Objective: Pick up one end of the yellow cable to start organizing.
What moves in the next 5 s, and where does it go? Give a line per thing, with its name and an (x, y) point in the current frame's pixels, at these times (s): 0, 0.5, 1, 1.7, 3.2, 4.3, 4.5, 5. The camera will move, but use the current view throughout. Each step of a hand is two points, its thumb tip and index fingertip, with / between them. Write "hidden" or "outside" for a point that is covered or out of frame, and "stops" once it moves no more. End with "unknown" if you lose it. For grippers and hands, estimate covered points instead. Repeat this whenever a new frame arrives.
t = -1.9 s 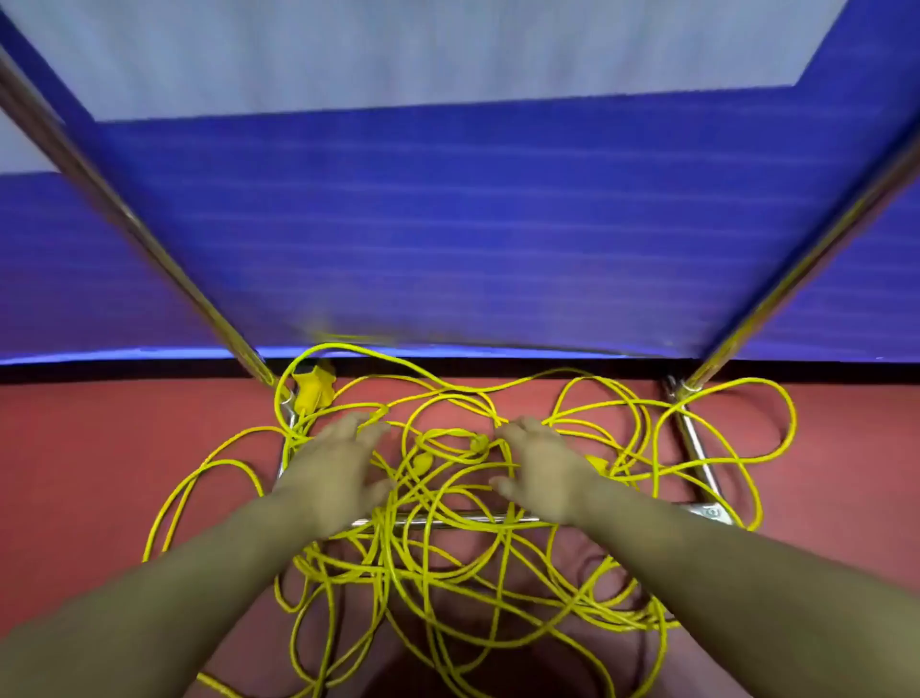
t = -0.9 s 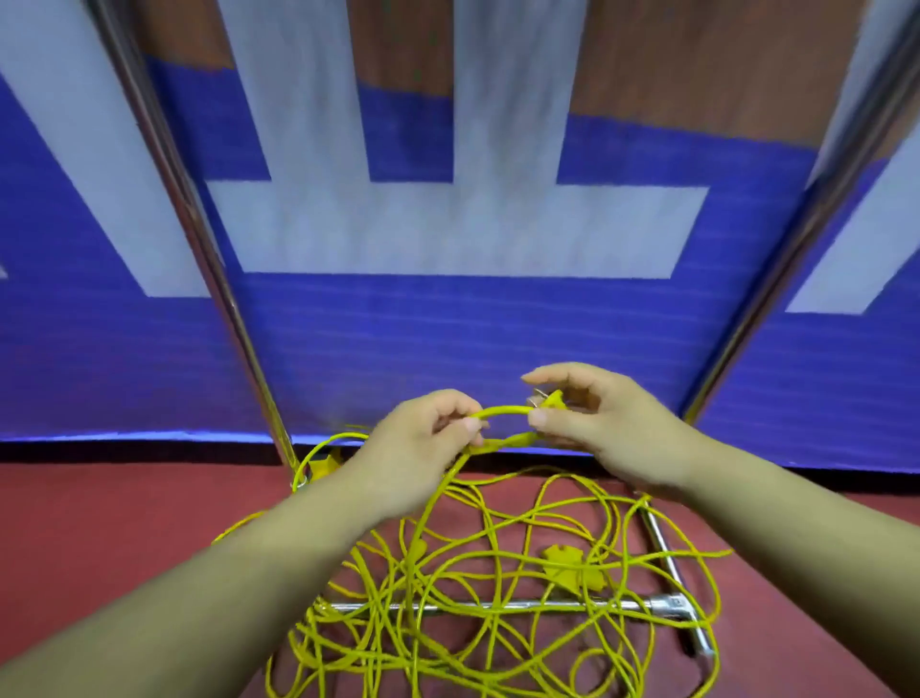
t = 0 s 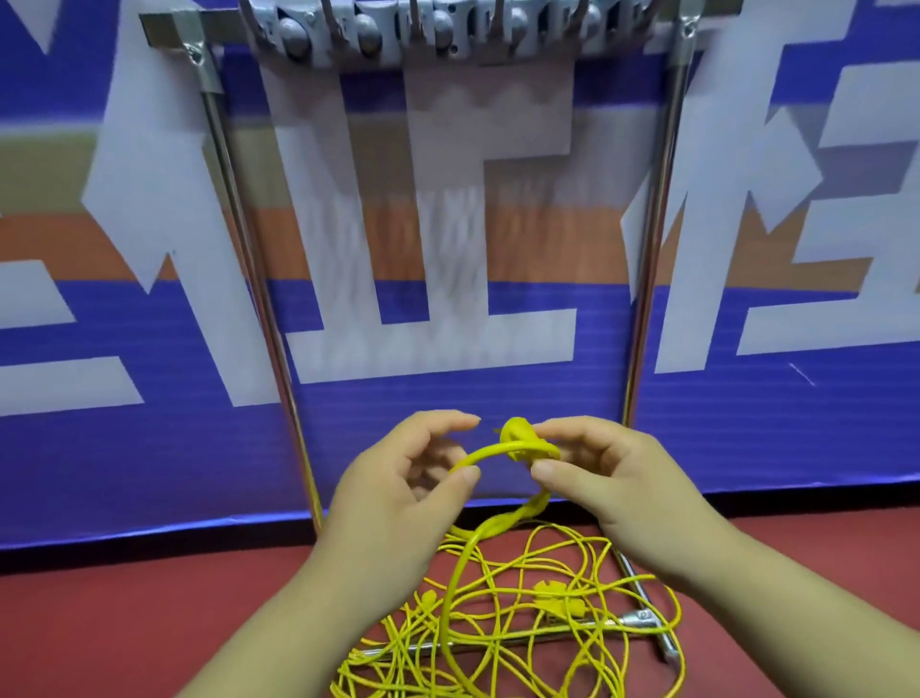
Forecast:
yellow power cable: (500, 522) (479, 518) (507, 524) (511, 506) (545, 527) (498, 509) (510, 512) (476, 535)
left hand: (471, 473)/(482, 426) (448, 452)/(478, 425) (462, 452)/(479, 439) (456, 451)/(467, 440) (431, 460)/(463, 453) (429, 431)/(444, 424) (441, 445)/(447, 436) (431, 431)/(444, 430)
right hand: (535, 468)/(527, 434) (508, 486)/(496, 440) (526, 471)/(516, 444) (544, 427)/(561, 416) (532, 463)/(524, 452) (532, 433)/(529, 412) (538, 429)/(552, 418) (492, 477)/(492, 456)

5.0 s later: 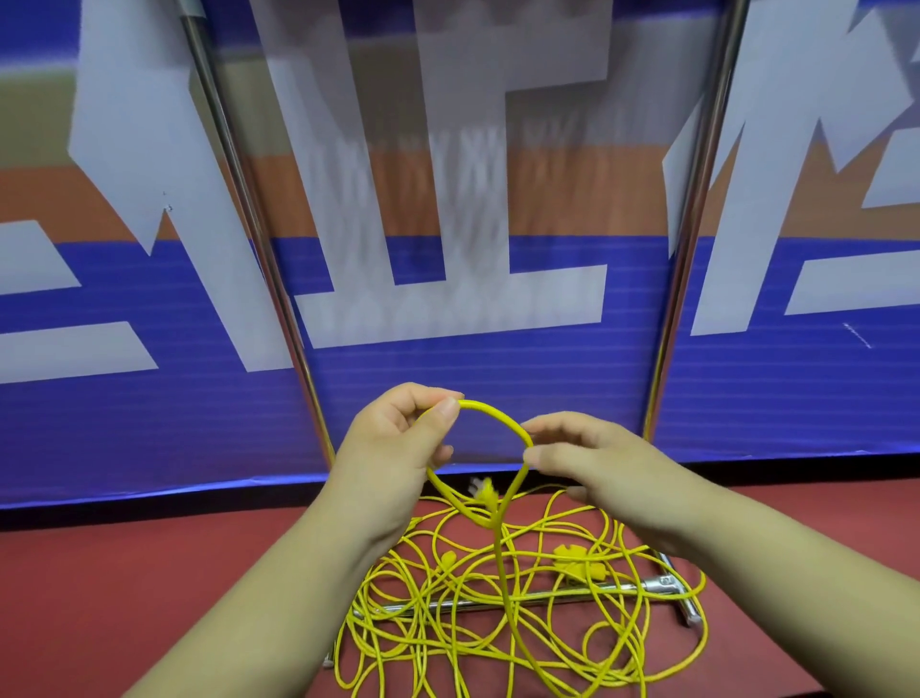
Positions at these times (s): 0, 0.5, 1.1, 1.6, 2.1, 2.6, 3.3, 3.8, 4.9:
yellow power cable: (499, 515) (508, 428) (499, 439) (499, 406) (511, 402) (472, 397) (485, 331) (499, 388) (445, 376)
left hand: (449, 401)/(463, 401) (457, 488)/(462, 476) (443, 450)/(457, 444) (429, 469)/(430, 481) (463, 459)/(459, 486) (371, 358)/(363, 411) (420, 413)/(438, 442) (446, 446)/(460, 469) (312, 355)/(334, 385)
right hand: (516, 452)/(515, 428) (575, 410)/(569, 388) (550, 455)/(542, 429) (594, 402)/(590, 394) (580, 379)/(594, 370) (526, 467)/(543, 467) (545, 412)/(550, 406) (550, 417)/(560, 412) (501, 496)/(480, 485)

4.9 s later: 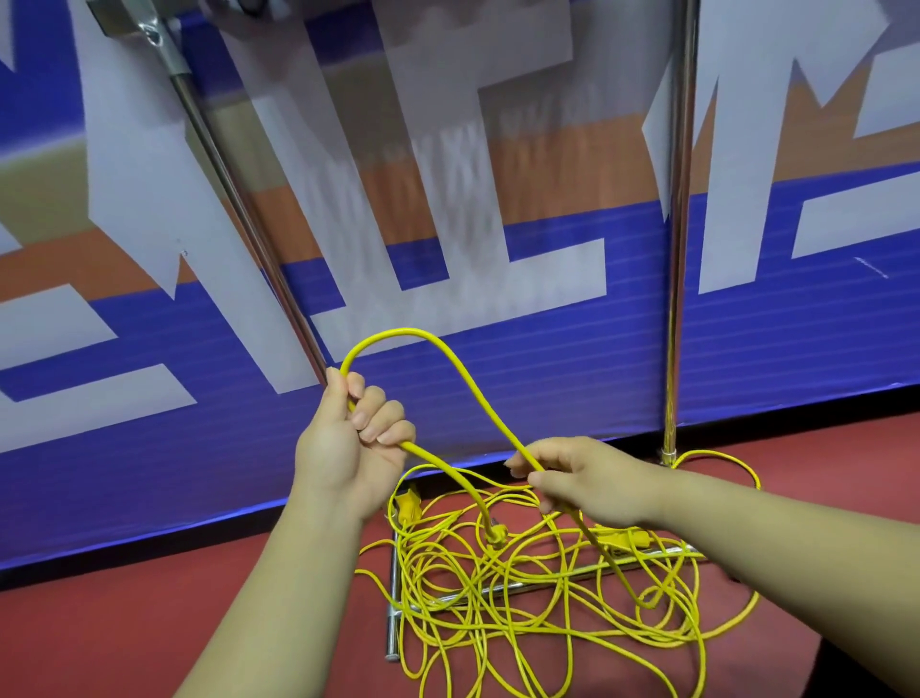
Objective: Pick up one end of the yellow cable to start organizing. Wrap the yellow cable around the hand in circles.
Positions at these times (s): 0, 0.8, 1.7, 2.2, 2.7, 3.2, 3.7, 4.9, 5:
yellow power cable: (460, 368) (501, 429) (496, 489) (483, 500) (509, 412) (519, 436) (507, 425) (497, 359) (496, 357)
left hand: (335, 367)/(359, 391) (482, 406)/(494, 404) (444, 408)/(472, 408) (477, 432)/(503, 457) (458, 399)/(474, 431) (481, 420)/(479, 459) (495, 423)/(491, 456) (368, 356)/(369, 422) (376, 360)/(376, 424)
right hand: (530, 474)/(509, 466) (513, 469)/(510, 468) (549, 475)/(517, 472) (528, 475)/(512, 470) (560, 433)/(562, 421) (555, 379)/(557, 381) (530, 418)/(533, 415) (577, 405)/(575, 401) (573, 406)/(574, 405)

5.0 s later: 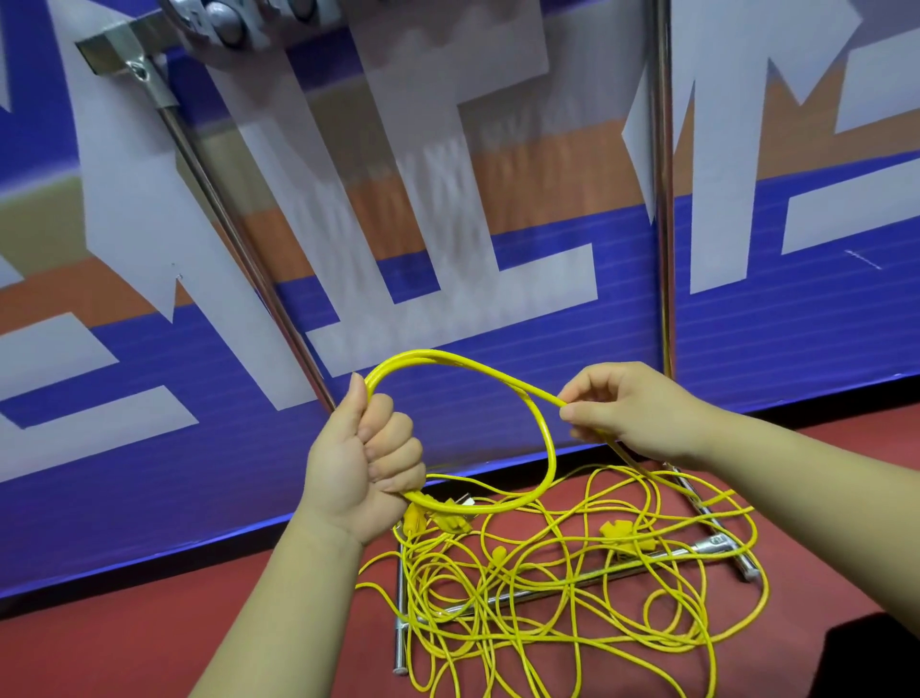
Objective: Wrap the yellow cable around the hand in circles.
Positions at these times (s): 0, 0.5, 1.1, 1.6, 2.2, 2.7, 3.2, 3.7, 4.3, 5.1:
yellow power cable: (482, 368) (499, 414) (529, 416) (452, 459) (459, 414) (464, 419) (459, 458) (456, 515) (481, 514) (477, 492)
left hand: (362, 376)/(364, 440) (476, 429)/(472, 448) (524, 445)/(526, 444) (422, 393)/(431, 387) (414, 424)/(424, 422) (400, 404)/(414, 466) (373, 407)/(380, 455) (367, 395)/(381, 441) (459, 433)/(475, 436) (449, 415)/(450, 421)
right hand: (561, 413)/(562, 412) (539, 397)/(543, 393) (539, 377)/(543, 374) (501, 516)/(505, 483) (507, 474)/(508, 461) (572, 423)/(565, 427) (605, 468)/(593, 480) (567, 523)/(568, 528) (548, 473)/(527, 468) (559, 429)/(561, 411)

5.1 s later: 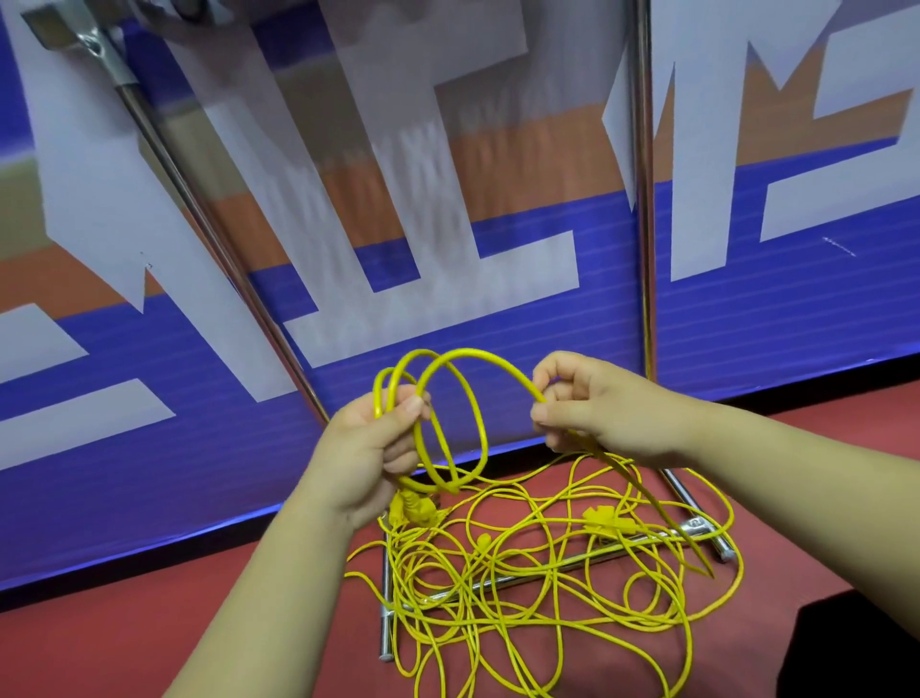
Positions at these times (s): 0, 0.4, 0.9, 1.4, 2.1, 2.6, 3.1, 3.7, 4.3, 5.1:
yellow power cable: (453, 482) (427, 458) (433, 446) (486, 397) (466, 540) (497, 433) (514, 407) (444, 429) (404, 472) (469, 473)
left hand: (425, 405)/(426, 411) (398, 423)/(420, 446) (456, 434)/(460, 454) (439, 401)/(416, 442) (425, 403)/(392, 455) (532, 459)/(531, 448) (531, 443)/(528, 441) (404, 383)/(412, 382) (404, 410)/(422, 477) (340, 372)/(355, 415)
right hand: (535, 417)/(537, 400) (533, 421)/(523, 423) (513, 400)/(505, 397) (529, 395)/(543, 396) (539, 370)/(540, 373) (518, 388)/(529, 382) (524, 370)/(530, 373) (493, 496)/(490, 468) (528, 391)/(525, 375) (559, 452)/(552, 453)

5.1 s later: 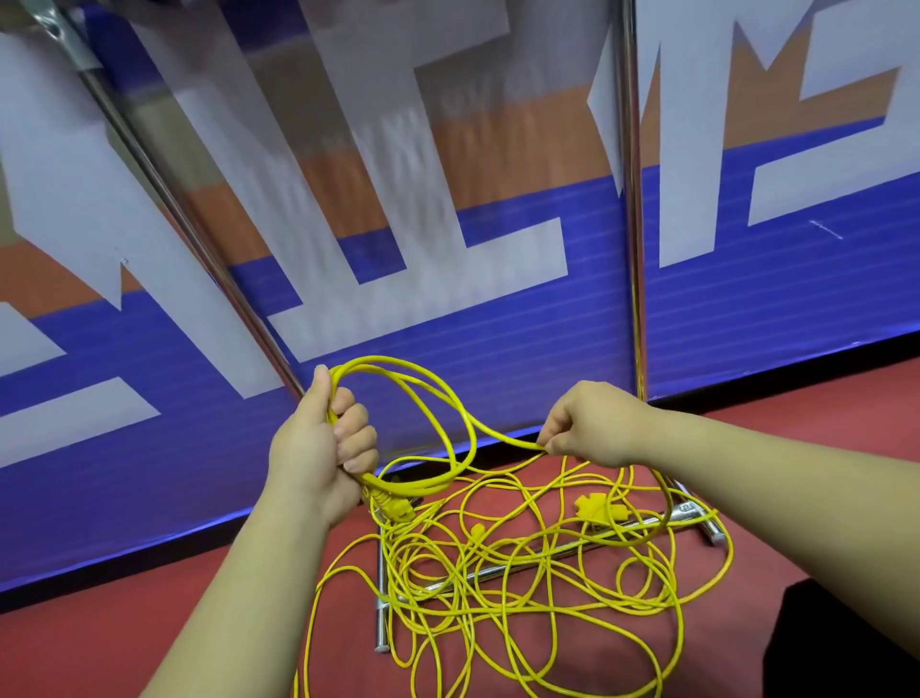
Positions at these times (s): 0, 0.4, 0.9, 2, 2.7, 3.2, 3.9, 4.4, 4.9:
yellow power cable: (457, 465) (430, 474) (467, 489) (378, 499) (435, 439) (477, 434) (460, 532) (493, 420) (505, 421)
left hand: (323, 365)/(339, 410) (357, 391)/(358, 400) (453, 416)/(461, 431) (368, 407)/(386, 420) (430, 449)/(446, 468) (461, 445)/(461, 473) (415, 394)/(412, 427) (504, 457)/(503, 450) (542, 451)/(540, 446)
right hand: (548, 441)/(541, 443) (525, 476)/(492, 473) (497, 444)/(492, 421) (523, 406)/(523, 393) (517, 408)/(510, 407) (500, 397)/(498, 389) (516, 390)/(510, 380) (502, 382)/(504, 373) (495, 387)/(498, 376)

